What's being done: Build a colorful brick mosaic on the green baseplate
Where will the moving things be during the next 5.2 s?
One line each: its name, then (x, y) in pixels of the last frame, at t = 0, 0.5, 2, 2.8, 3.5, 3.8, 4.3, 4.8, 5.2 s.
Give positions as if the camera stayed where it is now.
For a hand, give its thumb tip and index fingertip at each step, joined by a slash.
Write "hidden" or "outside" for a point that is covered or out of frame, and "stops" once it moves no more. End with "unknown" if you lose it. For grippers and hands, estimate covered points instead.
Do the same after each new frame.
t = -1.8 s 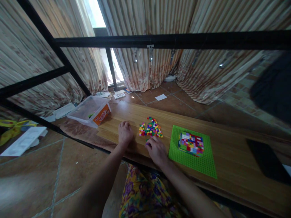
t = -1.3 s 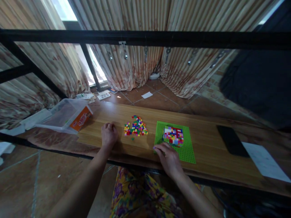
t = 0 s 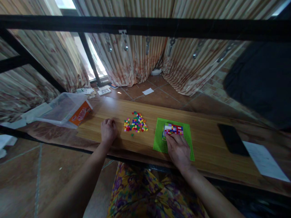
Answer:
small red brick: hidden hidden (128, 131) (140, 149) (165, 137) (165, 136) hidden hidden hidden
right hand: (168, 140)/(164, 135) (153, 151)/(149, 148) (129, 132)/(128, 133) (140, 148)/(139, 149) (168, 139)/(164, 138) (168, 139)/(164, 137) (168, 140)/(163, 137) (149, 145)/(145, 143) (137, 132)/(135, 132)

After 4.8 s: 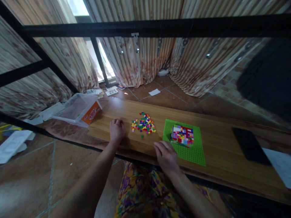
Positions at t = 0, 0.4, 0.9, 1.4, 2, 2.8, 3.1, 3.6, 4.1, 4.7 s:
small dark brick: hidden hidden hidden hidden (143, 115) (148, 130) (175, 147) (183, 139) (178, 138) hidden
right hand: (157, 146)/(153, 144) (145, 133)/(142, 133) (148, 126)/(145, 127) (144, 122)/(142, 121) (144, 115)/(143, 114) (150, 131)/(148, 130) (176, 149)/(174, 146) (185, 142)/(182, 140) (179, 139)/(176, 137) (180, 141)/(174, 134)

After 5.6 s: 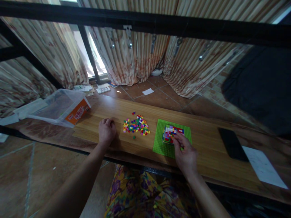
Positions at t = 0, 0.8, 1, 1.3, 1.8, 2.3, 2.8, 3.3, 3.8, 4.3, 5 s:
small blue brick: hidden hidden hidden hidden hidden hidden hidden (143, 129) (148, 144) (162, 166) (185, 157)
small yellow brick: hidden hidden hidden hidden hidden hidden hidden hidden (146, 144) (149, 151) (154, 161)
left hand: (112, 124)/(114, 122) (112, 123)/(115, 122) (112, 124)/(115, 122) (112, 124)/(115, 122) (112, 124)/(115, 122) (112, 124)/(115, 122) (112, 124)/(115, 122) (112, 124)/(115, 123) (135, 142)/(134, 139) (162, 167)/(160, 169) (156, 164)/(153, 161)
right hand: (175, 140)/(175, 134) (175, 142)/(172, 133) (171, 144)/(169, 136) (149, 147)/(144, 144) (136, 126)/(133, 126) (136, 129)/(132, 129) (136, 130)/(131, 129) (140, 130)/(136, 127) (148, 147)/(145, 142) (163, 170)/(159, 169) (188, 160)/(184, 154)

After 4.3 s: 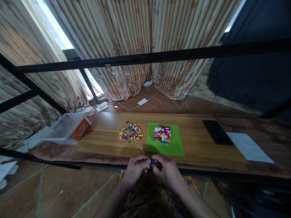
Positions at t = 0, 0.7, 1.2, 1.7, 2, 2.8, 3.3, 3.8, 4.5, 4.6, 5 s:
small blue brick: (153, 161) (171, 150) (166, 137) (162, 135) hidden hidden hidden hidden hidden hidden hidden
small yellow brick: (141, 150) (146, 158) (140, 153) (143, 150) (144, 149) (149, 149) (155, 149) (161, 149) (160, 137) (160, 137) hidden
left hand: (151, 160)/(152, 164) (148, 160)/(147, 159) (142, 154)/(140, 153) (144, 151)/(144, 151) (145, 151)/(145, 151) (150, 151)/(150, 149) (154, 157)/(154, 158) (144, 154)/(146, 154) (133, 149)/(136, 149) stops
right hand: (154, 164)/(151, 163) (172, 151)/(171, 148) (168, 138)/(166, 138) (163, 136)/(162, 138) (163, 137)/(161, 139) (160, 148)/(155, 144) (153, 155)/(152, 156) (162, 151)/(160, 149) (162, 139)/(160, 138) stops

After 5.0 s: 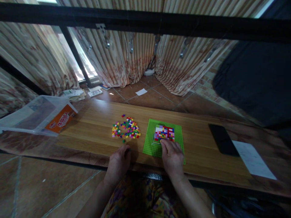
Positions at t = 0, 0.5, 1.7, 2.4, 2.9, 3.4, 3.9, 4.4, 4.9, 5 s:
small green brick: hidden hidden (153, 155) (160, 154) (163, 142) (163, 142) hidden hidden hidden hidden
left hand: (128, 152)/(131, 151) (129, 152)/(132, 151) (154, 158)/(152, 154) (157, 157)/(158, 160) (145, 154)/(146, 155) (145, 155)/(145, 157) (144, 154)/(145, 156) (139, 138)/(140, 135) (146, 144)/(147, 145) (153, 152)/(153, 153)
right hand: (164, 143)/(159, 141) (163, 144)/(161, 141) (161, 163)/(156, 156) (163, 157)/(159, 153) (166, 143)/(162, 142) (164, 142)/(162, 142) (164, 146)/(161, 142) (166, 147)/(162, 141) (164, 159)/(159, 153) (161, 161)/(156, 156)

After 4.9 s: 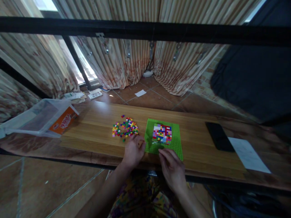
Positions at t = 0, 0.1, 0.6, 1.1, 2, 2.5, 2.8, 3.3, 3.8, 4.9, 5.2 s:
small green brick: (124, 140) (124, 140) (124, 140) (124, 140) (124, 140) (123, 141) (123, 141) (135, 145) (152, 152) (165, 138) (165, 138)
left hand: (145, 142)/(146, 143) (151, 149)/(151, 151) (159, 154)/(157, 158) (152, 150)/(151, 152) (145, 147)/(145, 150) (125, 142)/(126, 142) (123, 144)/(123, 142) (133, 145)/(133, 144) (153, 154)/(152, 151) (146, 151)/(145, 150) (140, 148)/(139, 147)
right hand: (162, 156)/(157, 150) (159, 158)/(154, 153) (161, 157)/(157, 156) (164, 141)/(161, 141) (163, 143)/(161, 142) (164, 144)/(161, 141) (168, 147)/(165, 143) (160, 155)/(156, 151) (156, 155)/(151, 151) (165, 138)/(164, 138) (166, 138)/(164, 139)

